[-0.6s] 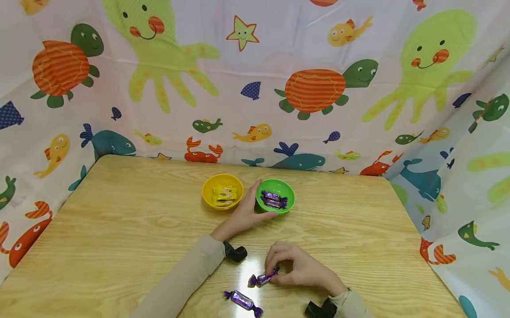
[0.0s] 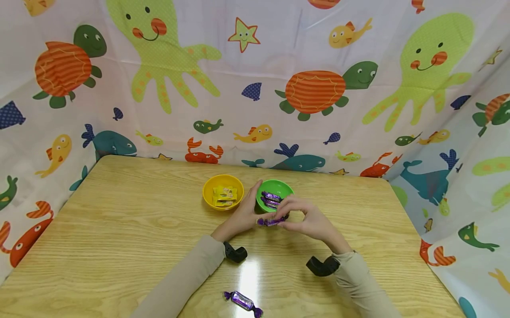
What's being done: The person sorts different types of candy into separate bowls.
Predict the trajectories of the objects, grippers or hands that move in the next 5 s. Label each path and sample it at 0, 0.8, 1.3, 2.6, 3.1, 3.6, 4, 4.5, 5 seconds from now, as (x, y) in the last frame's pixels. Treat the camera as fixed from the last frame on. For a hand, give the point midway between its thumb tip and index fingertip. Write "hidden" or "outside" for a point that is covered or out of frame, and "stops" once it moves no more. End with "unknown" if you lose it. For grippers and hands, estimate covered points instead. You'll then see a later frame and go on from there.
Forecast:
purple wrapped candy: (273, 221) (271, 202) (271, 202) hidden hidden hidden hidden hidden hidden
purple wrapped candy: (242, 302) (242, 302) (242, 302) (242, 301) (242, 301) (242, 302) (241, 296) (253, 249) (273, 194)
right hand: (279, 222) (276, 203) (276, 203) (246, 300) (248, 301) (246, 301) (247, 294) (260, 247) (277, 196)

